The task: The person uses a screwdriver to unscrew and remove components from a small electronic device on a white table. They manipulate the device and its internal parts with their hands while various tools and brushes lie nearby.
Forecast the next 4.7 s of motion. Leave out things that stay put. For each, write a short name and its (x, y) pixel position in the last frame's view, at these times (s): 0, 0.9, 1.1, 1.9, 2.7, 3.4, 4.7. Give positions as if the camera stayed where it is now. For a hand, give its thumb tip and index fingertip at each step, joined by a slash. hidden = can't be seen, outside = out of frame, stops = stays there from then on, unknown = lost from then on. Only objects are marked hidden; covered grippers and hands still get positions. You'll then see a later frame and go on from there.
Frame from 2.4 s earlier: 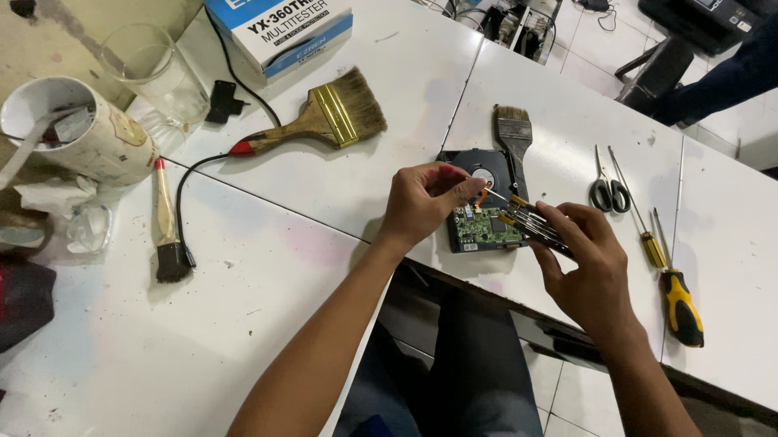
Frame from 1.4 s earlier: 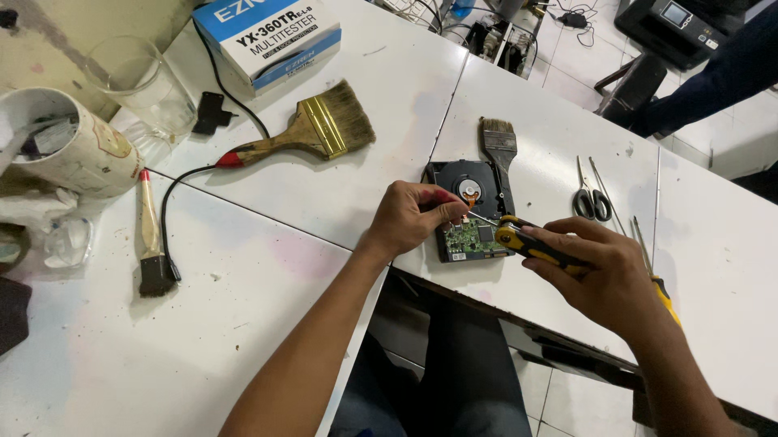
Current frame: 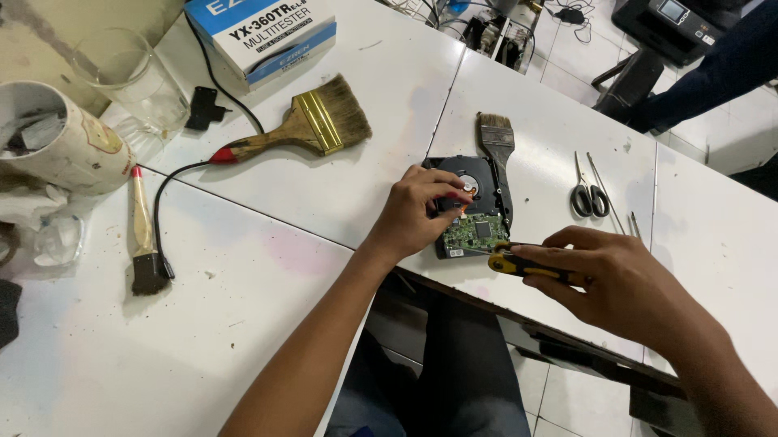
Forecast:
yellow and black folding screwdriver set: (537, 266) (532, 256) (529, 249) (480, 211) (512, 225) (511, 228) (511, 206)
right hand: (532, 282)/(508, 249) (524, 275)/(500, 243) (524, 265)/(501, 236) (464, 223)/(478, 237) (505, 228)/(500, 219) (507, 230)/(500, 222) (529, 243)/(500, 193)

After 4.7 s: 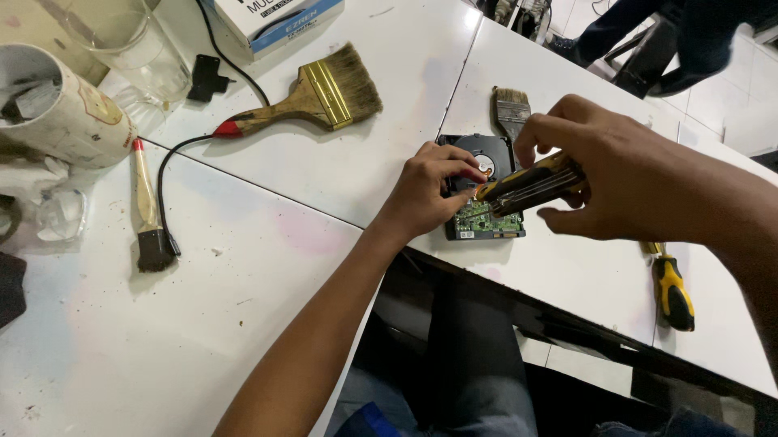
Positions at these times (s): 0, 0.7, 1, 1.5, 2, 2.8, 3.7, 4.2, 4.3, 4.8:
yellow and black folding screwdriver set: (531, 185) (518, 184) (521, 191) (525, 197) (522, 200) (527, 196) (504, 200) (523, 211) (524, 207) (507, 204)
right hand: (549, 223)/(520, 170) (509, 189)/(502, 142) (504, 214)/(501, 174) (503, 191)/(552, 179) (505, 225)/(490, 196) (523, 215)/(516, 189) (481, 177)/(521, 175) (555, 241)/(514, 201) (539, 228)/(516, 193) (495, 152)/(548, 174)

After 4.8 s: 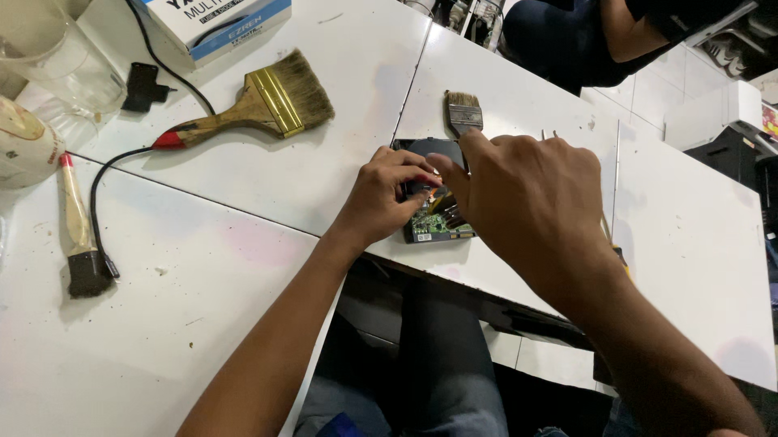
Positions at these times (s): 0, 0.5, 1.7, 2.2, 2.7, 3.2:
yellow and black folding screwdriver set: (452, 206) (451, 205) (428, 205) (462, 197) stops
right hand: (437, 156)/(489, 175) (443, 155)/(473, 159) (418, 163)/(461, 188) (437, 214)/(471, 196) (429, 192)/(458, 190) (438, 199)/(453, 167)

